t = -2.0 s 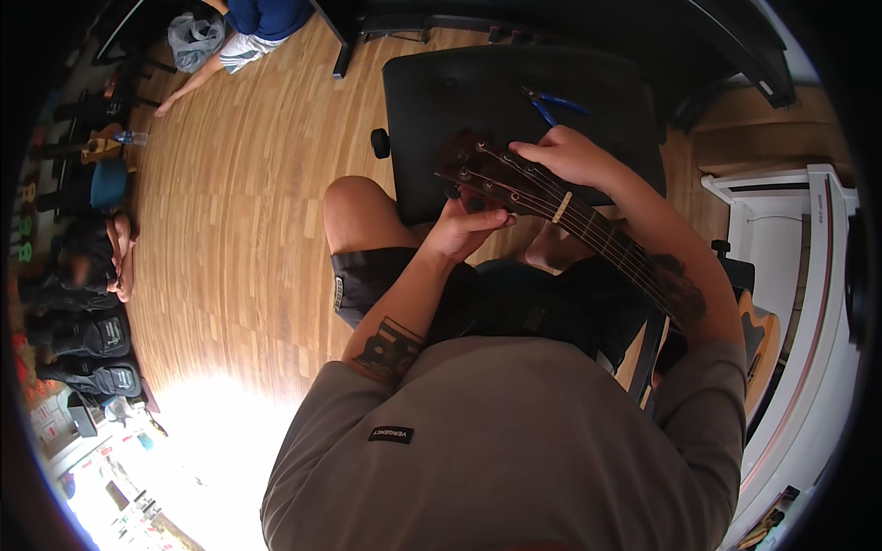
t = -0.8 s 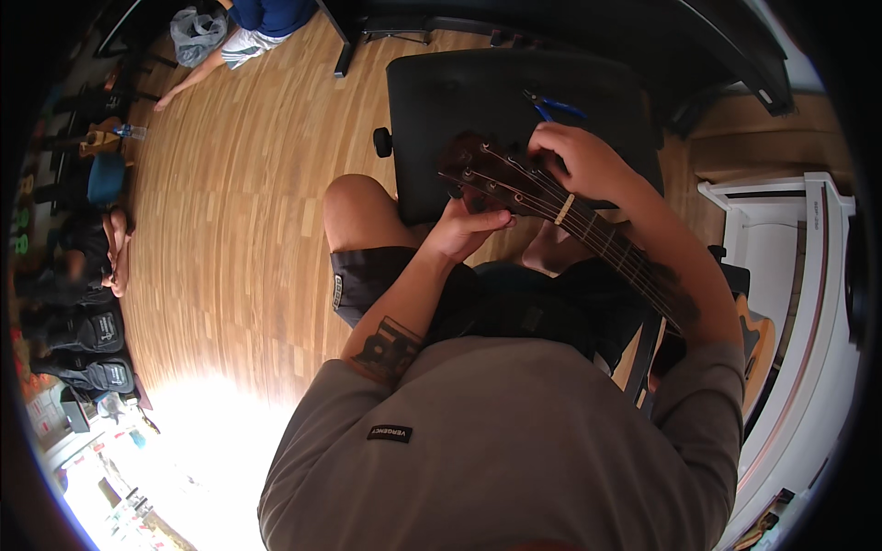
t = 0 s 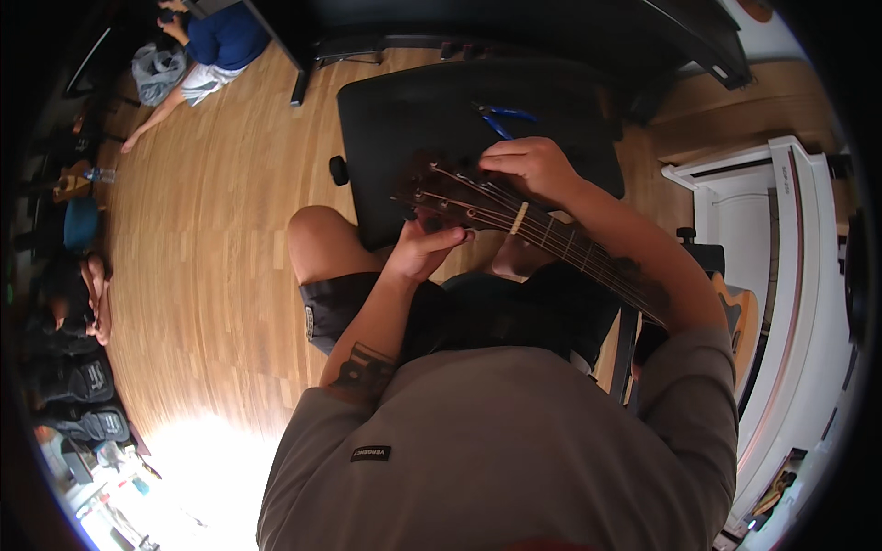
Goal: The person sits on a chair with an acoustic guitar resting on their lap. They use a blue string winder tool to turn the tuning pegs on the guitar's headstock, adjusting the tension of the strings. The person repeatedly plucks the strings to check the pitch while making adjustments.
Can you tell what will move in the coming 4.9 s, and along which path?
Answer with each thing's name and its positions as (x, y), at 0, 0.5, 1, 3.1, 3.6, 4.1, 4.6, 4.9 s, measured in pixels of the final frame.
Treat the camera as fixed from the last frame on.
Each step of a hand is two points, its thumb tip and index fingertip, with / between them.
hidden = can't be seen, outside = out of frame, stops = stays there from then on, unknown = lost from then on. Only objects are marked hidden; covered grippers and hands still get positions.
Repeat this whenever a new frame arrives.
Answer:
right hand: (493, 173)/(483, 166) (477, 167)/(489, 185) (487, 168)/(481, 166) (483, 177)/(485, 170) (471, 171)/(486, 187) (481, 174)/(480, 186) (487, 173)/(482, 168) (492, 174)/(491, 168)

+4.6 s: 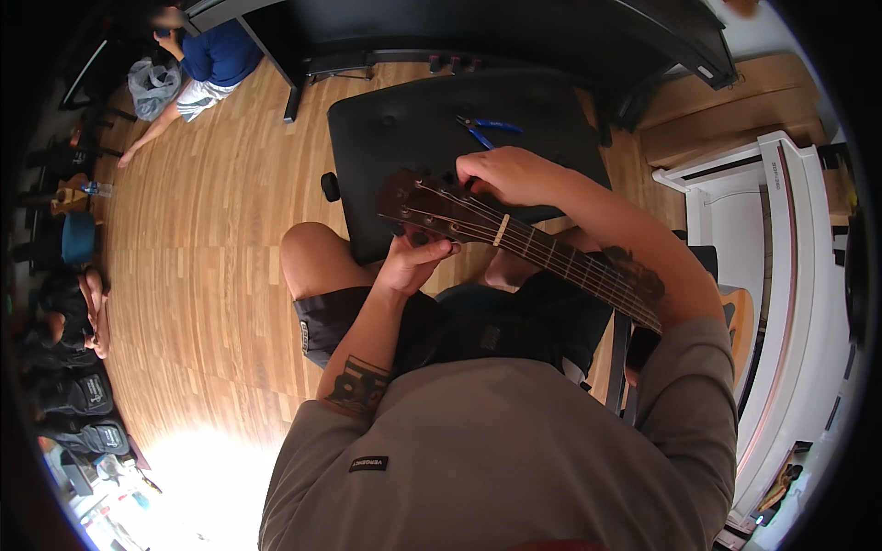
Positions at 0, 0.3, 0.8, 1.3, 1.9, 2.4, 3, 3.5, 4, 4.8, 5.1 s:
left hand: (445, 244)/(442, 213) (445, 244)/(444, 214) (447, 243)/(446, 215) (446, 243)/(446, 215) (447, 246)/(447, 215) (449, 245)/(454, 212) (440, 226)/(457, 201) (446, 228)/(454, 198) (446, 231)/(457, 199) (440, 229)/(458, 188) (434, 231)/(448, 208)
right hand: (475, 186)/(470, 181) (480, 187)/(479, 181) (469, 184)/(473, 194) (473, 188)/(461, 192) (461, 175)/(484, 197) (472, 193)/(463, 195) (465, 184)/(475, 193) (477, 180)/(470, 184) (472, 180)/(472, 194) (465, 179)/(468, 184) (448, 181)/(482, 201)

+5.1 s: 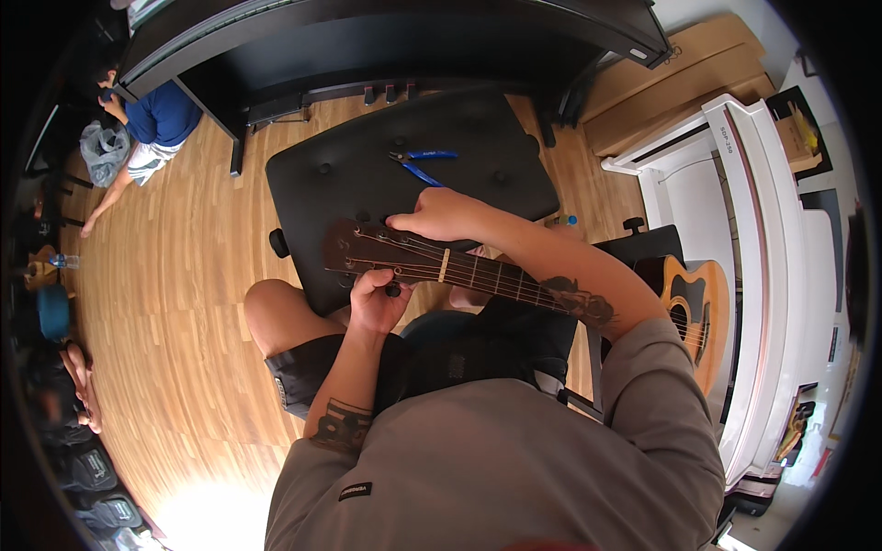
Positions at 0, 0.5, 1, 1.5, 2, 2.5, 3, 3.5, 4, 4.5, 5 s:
left hand: (383, 273)/(393, 247) (387, 274)/(389, 238) (384, 273)/(383, 237) (383, 272)/(389, 237) (380, 272)/(383, 242) (387, 274)/(380, 232) (382, 269)/(390, 232) (385, 272)/(400, 246) (387, 270)/(407, 231) stops
right hand: (388, 221)/(426, 233) (404, 224)/(402, 232) (406, 227)/(394, 239) (412, 230)/(402, 227) (409, 227)/(411, 224) (400, 225)/(402, 241) (405, 226)/(419, 234) (400, 224)/(420, 240) (418, 225)/(408, 223) (401, 220)/(428, 230) (415, 224)/(408, 228)

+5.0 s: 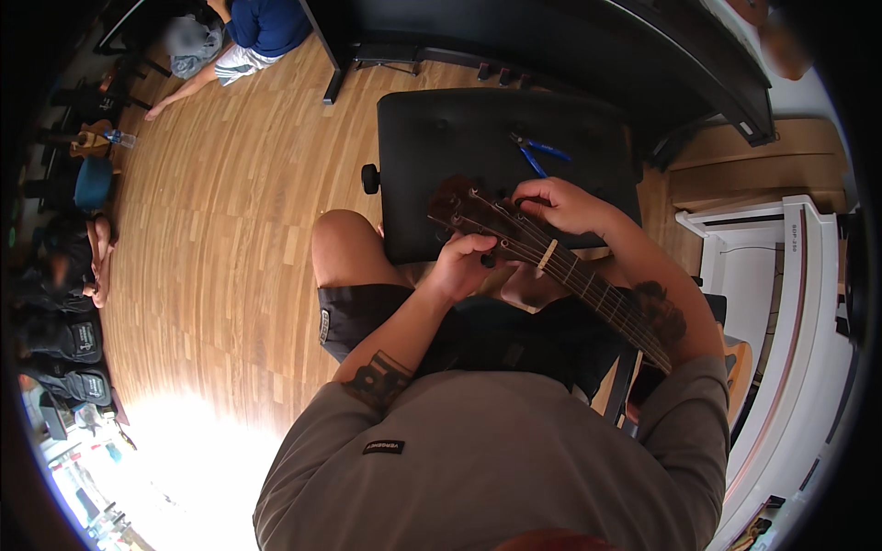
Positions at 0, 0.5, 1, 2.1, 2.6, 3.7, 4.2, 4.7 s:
right hand: (519, 207)/(509, 208) (514, 194)/(532, 212) (517, 196)/(505, 217) (523, 207)/(524, 202) (512, 186)/(520, 203) (522, 206)/(521, 203) (525, 207)/(514, 199) (530, 209)/(527, 204)

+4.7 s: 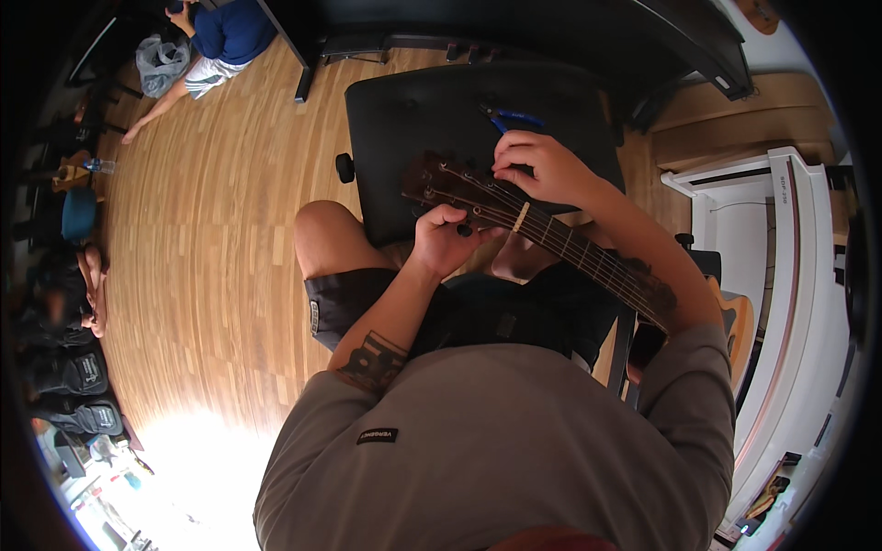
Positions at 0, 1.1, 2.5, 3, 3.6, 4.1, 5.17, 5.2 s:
right hand: (507, 177)/(503, 172) (497, 180)/(492, 172) (498, 173)/(489, 169) (503, 173)/(500, 168) (490, 168)/(497, 172) (497, 178)/(489, 170) (497, 171)/(489, 171) (496, 171)/(489, 171)

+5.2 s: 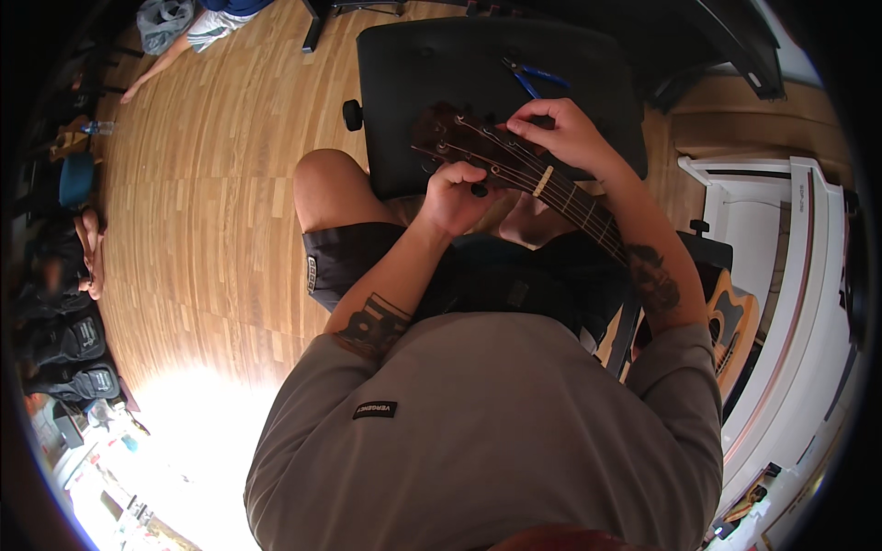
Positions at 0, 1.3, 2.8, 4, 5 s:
left hand: (474, 173)/(503, 130) (474, 172)/(495, 132) (470, 173)/(501, 139) (469, 169)/(496, 147) (468, 171)/(499, 136)

